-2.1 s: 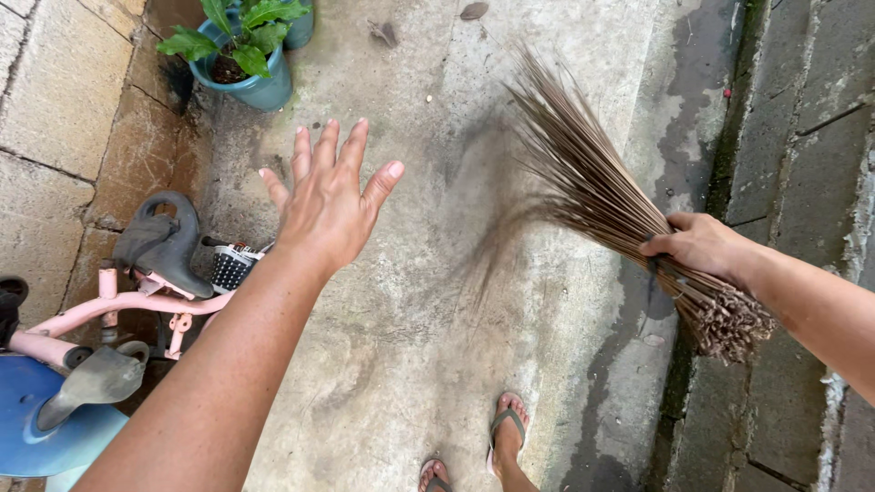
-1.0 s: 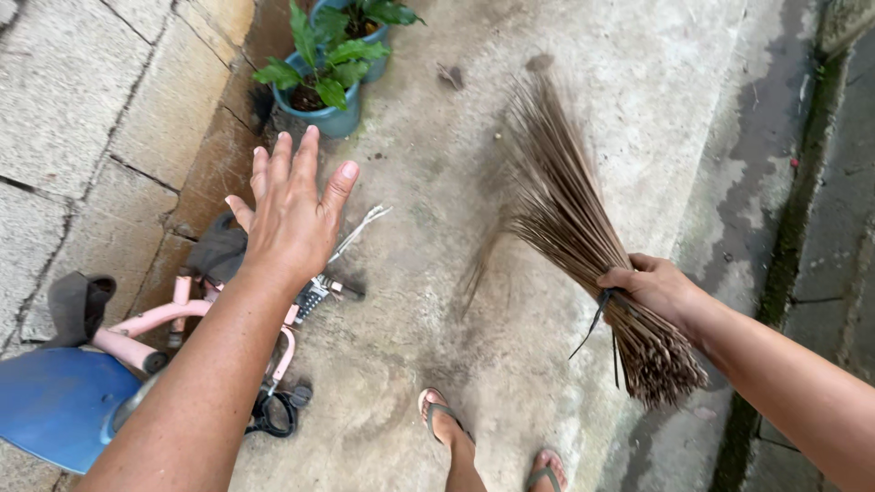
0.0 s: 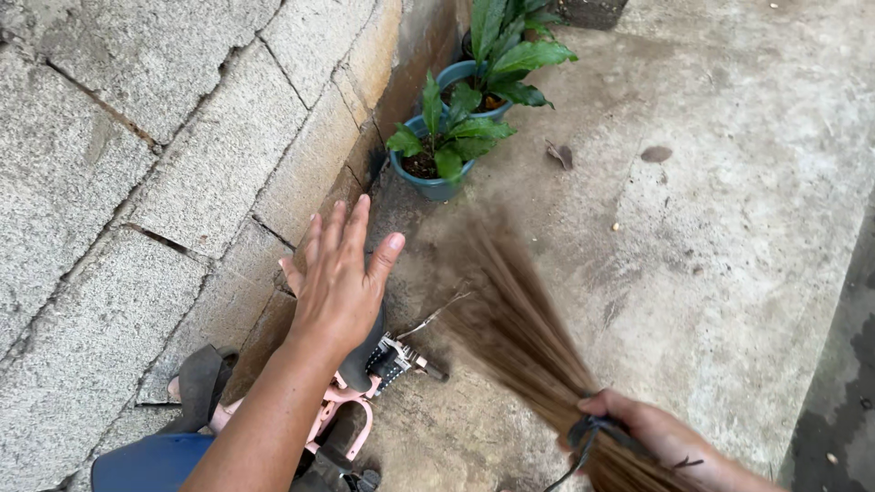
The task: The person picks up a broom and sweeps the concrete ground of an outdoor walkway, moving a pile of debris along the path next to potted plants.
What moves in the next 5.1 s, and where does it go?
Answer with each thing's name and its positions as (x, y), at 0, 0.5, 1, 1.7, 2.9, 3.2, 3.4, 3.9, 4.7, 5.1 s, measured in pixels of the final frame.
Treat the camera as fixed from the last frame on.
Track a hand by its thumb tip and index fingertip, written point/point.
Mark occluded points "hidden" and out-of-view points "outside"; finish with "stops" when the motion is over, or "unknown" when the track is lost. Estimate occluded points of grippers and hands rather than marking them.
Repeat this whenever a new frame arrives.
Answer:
stick broom: (554, 380) (522, 313) (498, 243) (570, 279) (561, 371) (597, 318) (586, 353) (507, 294) (564, 318) (595, 305)
left hand: (400, 237)/(359, 198) (375, 228)/(337, 202) (417, 197)/(380, 178) (448, 171)/(409, 153) (450, 215)/(414, 190) (451, 217)/(415, 193) (445, 215)/(411, 193) (428, 226)/(396, 210) (433, 213)/(402, 189) (465, 202)/(439, 181)
right hand: (586, 400)/(571, 431) (529, 315)/(520, 337) (507, 248)/(498, 255) (579, 278)/(569, 299) (585, 386)/(585, 400) (623, 343)/(618, 345) (620, 362)/(604, 384) (516, 306)/(509, 316) (582, 324)/(561, 349) (604, 316)/(606, 340)

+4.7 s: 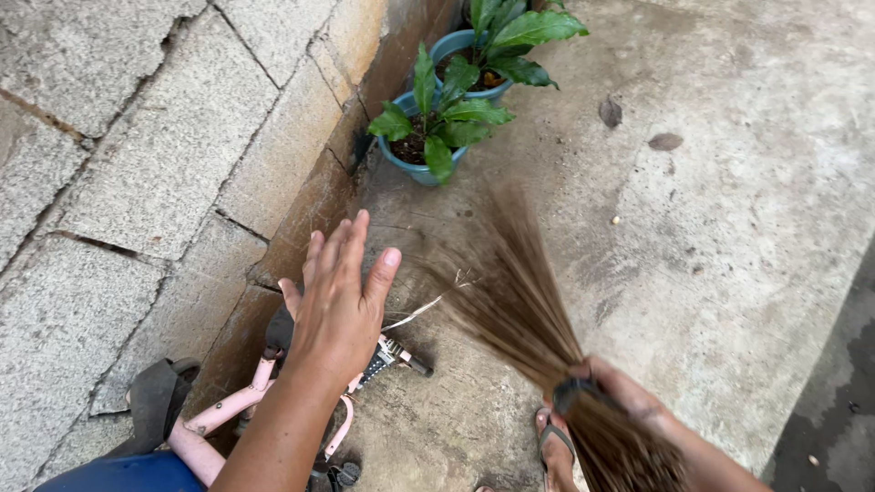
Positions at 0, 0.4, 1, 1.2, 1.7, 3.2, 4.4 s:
stick broom: (554, 355) (589, 336) (612, 406) (674, 371) (623, 388) (804, 341) outside
left hand: (396, 253)/(364, 211) (434, 250)/(407, 208) (548, 250)/(521, 199) (585, 257)/(554, 208) (638, 214)/(600, 177) (775, 186)/(734, 141) outside
right hand: (573, 364)/(548, 391) (598, 351)/(598, 375) (655, 443)/(645, 456) (679, 404)/(679, 414) (671, 434)/(665, 428) (822, 407)/(810, 372) outside

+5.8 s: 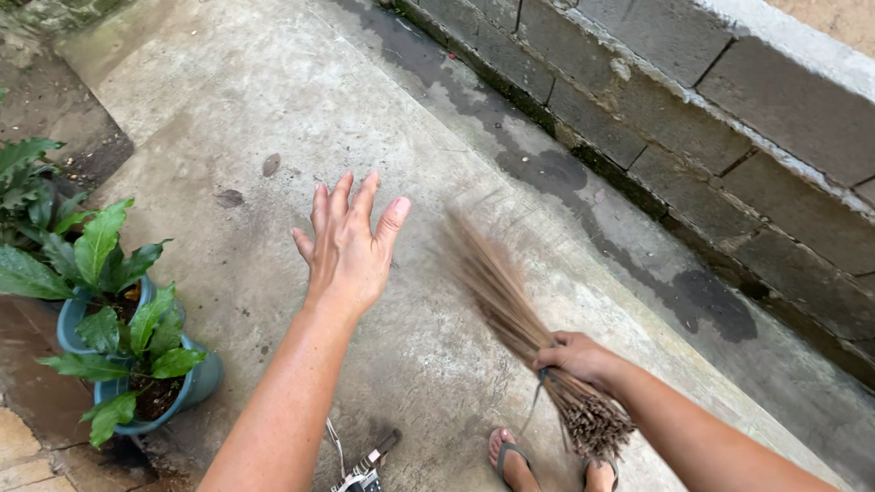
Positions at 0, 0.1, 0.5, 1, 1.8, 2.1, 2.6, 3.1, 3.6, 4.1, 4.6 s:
stick broom: (526, 328) (509, 324) (575, 212) (512, 229) (503, 149) (440, 199) (441, 98) (396, 130) (406, 116) (397, 108) (413, 136)
left hand: (406, 204)/(373, 175) (396, 207)/(366, 180) (339, 180)/(314, 163) (364, 114)/(328, 113) (307, 82)/(266, 82) (271, 80)/(235, 80) (215, 81)/(193, 88) (217, 68)/(190, 85) (228, 58)/(201, 82) (245, 91)/(219, 118) (247, 80)/(223, 106)
right hand: (538, 364)/(542, 355) (528, 356)/(527, 350) (600, 244)/(595, 229) (518, 263)/(527, 256) (516, 176)/(522, 189) (447, 220)/(457, 229) (460, 125)/(473, 126) (415, 142)/(421, 146) (428, 92)/(427, 118) (425, 107)/(428, 107) (426, 124)/(430, 133)

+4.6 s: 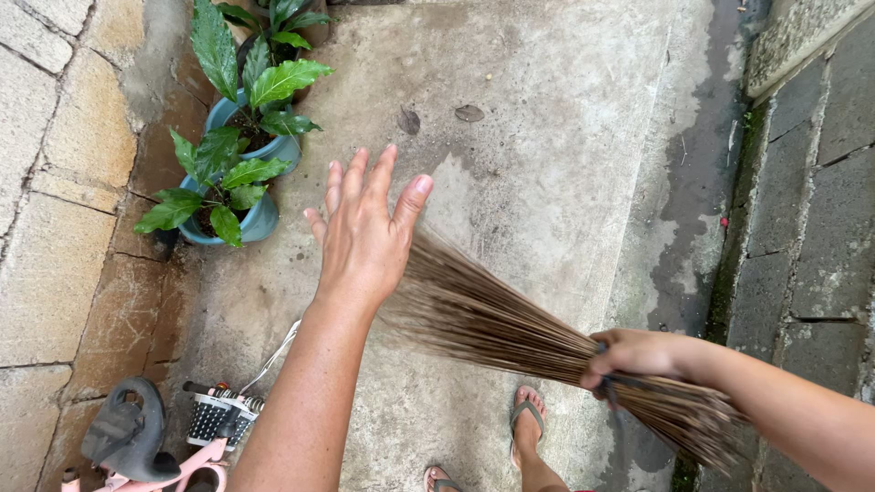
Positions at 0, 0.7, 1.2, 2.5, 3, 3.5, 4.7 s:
stick broom: (561, 348) (590, 319) (666, 237) (506, 280) (511, 218) (343, 236) (387, 139)
left hand: (431, 183)/(389, 152) (450, 179)/(412, 149) (482, 179)/(443, 150) (330, 115)/(302, 87) (194, 117)/(176, 93) (153, 130)/(136, 112) (229, 42)/(209, 42)
right hand: (583, 379)/(582, 360) (625, 362)/(613, 337) (697, 293)/(699, 270) (531, 315)/(527, 303) (514, 248)/(533, 247) (371, 256)/(375, 269) (392, 150)/(404, 165)

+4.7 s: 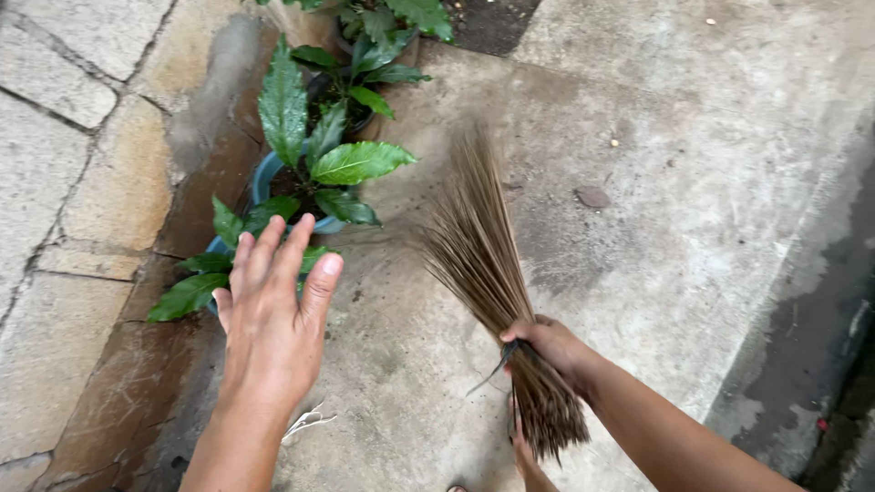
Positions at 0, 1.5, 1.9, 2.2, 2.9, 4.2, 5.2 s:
stick broom: (499, 301) (601, 298) (554, 380) (597, 363) (662, 423) (852, 238) (810, 319)
left hand: (335, 261)/(305, 221) (430, 267)/(397, 222) (425, 279)/(395, 231) (440, 305)/(409, 244) (586, 277)/(537, 215) (781, 215)/(703, 169) outside/(822, 161)
right hand: (505, 332)/(511, 336) (600, 346)/(614, 346) (579, 426)/(563, 421) (609, 396)/(608, 409) (709, 464)/(698, 455) outside (826, 390)/(816, 369)

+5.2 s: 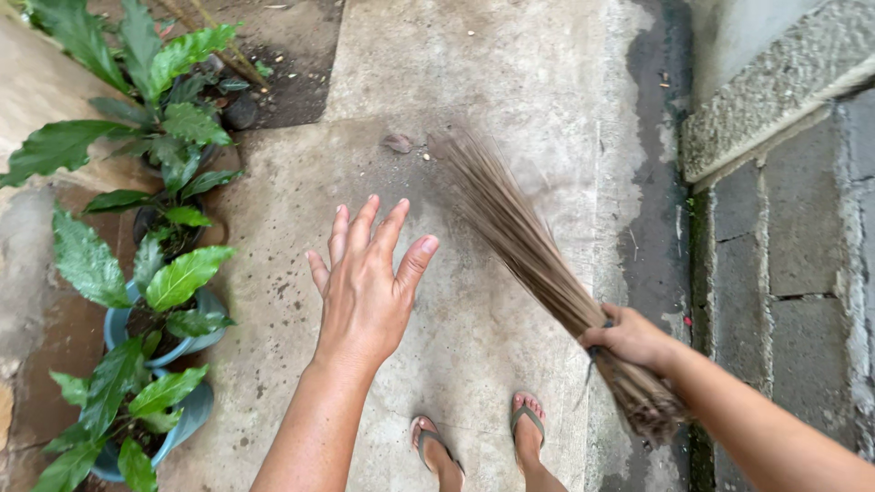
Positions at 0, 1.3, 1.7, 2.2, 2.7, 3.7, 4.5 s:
stick broom: (561, 287) (581, 330) (469, 344) (539, 310) (541, 221) (578, 179) (617, 184)
left hand: (434, 243)/(402, 208) (331, 231)/(323, 189) (338, 231)/(334, 185) (321, 212)/(307, 170) (389, 132)/(356, 109) (393, 121)/(356, 114) (396, 127)/(359, 119)
right hand: (581, 342)/(586, 323) (565, 401)/(593, 398) (470, 405)/(483, 391) (530, 352)/(547, 350) (550, 265)/(559, 243) (604, 214)/(610, 192) (645, 219)/(652, 201)

